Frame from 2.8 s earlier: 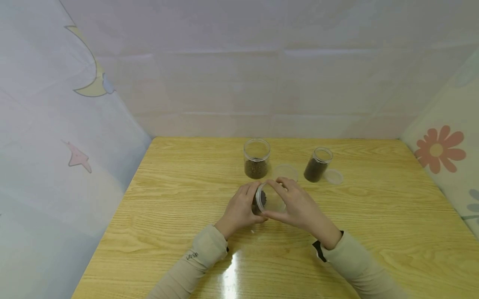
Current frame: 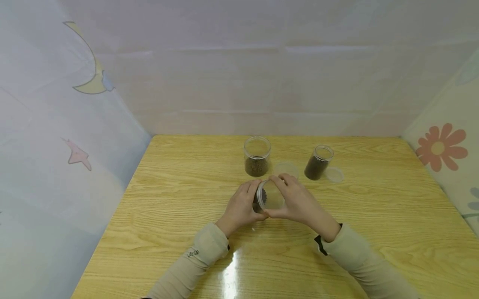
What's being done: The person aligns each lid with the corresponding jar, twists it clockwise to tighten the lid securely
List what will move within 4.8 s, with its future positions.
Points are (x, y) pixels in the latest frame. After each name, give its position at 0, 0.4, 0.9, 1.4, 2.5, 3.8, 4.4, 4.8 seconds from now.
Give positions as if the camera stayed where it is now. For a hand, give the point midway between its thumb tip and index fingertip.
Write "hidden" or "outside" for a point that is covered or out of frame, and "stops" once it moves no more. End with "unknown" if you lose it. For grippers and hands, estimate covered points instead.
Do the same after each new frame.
wide clear jar of dark beans: (260, 198) (261, 198) (260, 197) (258, 196) (235, 181) (220, 163) (216, 158) (214, 155)
large translucent round lid: (273, 195) (273, 195) (271, 194) (264, 192) (235, 175) (219, 155) (215, 150) (213, 147)
left hand: (270, 199) (270, 198) (269, 198) (265, 197) (240, 181) (225, 162) (221, 155) (219, 152)
right hand: (272, 196) (271, 196) (270, 194) (281, 186) (295, 191) stops

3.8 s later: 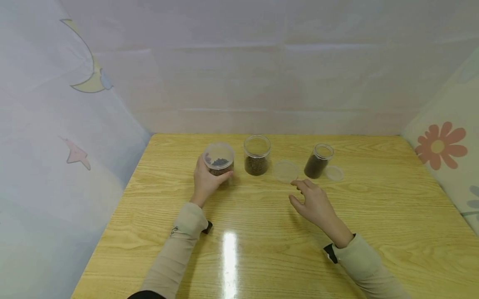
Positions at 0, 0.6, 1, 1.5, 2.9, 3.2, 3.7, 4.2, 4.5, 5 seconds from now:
wide clear jar of dark beans: (219, 162) (216, 157) (214, 154) (213, 152) (211, 155) stops
large translucent round lid: (219, 154) (214, 149) (212, 146) stops
left hand: (224, 161) (220, 154) (218, 151) (218, 148) (214, 151) (214, 152) (211, 157) (209, 165) (211, 170) (220, 176)

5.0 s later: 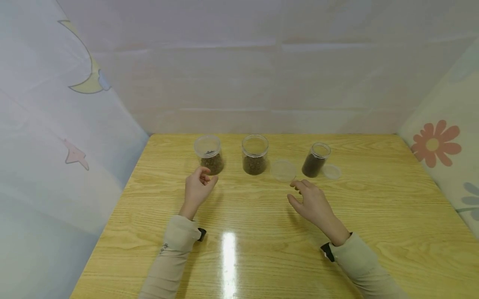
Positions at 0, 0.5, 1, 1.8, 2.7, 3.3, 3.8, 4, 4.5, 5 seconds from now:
left hand: (219, 176) (230, 173) (241, 164) (251, 154) (257, 151) stops
right hand: (294, 192) (294, 188) (293, 186) (292, 184) (292, 184) (288, 177) (282, 172) (280, 172) (278, 170) (279, 169)

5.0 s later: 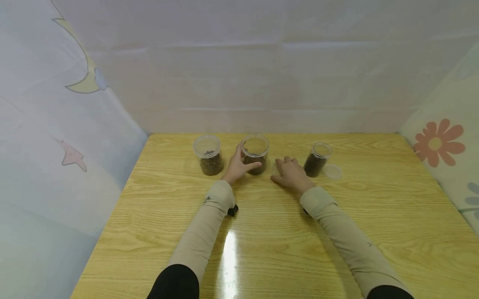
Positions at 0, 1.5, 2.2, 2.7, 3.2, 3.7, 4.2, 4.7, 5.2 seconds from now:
wide clear jar of dark beans: (255, 154) (255, 162) (255, 168) (255, 173) (256, 178) (256, 179) (256, 182) stops
large translucent round lid: (284, 170) (285, 174) (285, 177) (287, 181) (289, 184) (291, 185) (294, 184) (295, 183) (291, 180)
left hand: (258, 150) (259, 157) (258, 165) (258, 170) (259, 175) (261, 179) (260, 183) stops
right hand: (279, 169) (284, 170) (284, 173) (286, 177) (287, 181) (289, 181) (292, 182) (293, 181) (288, 179)

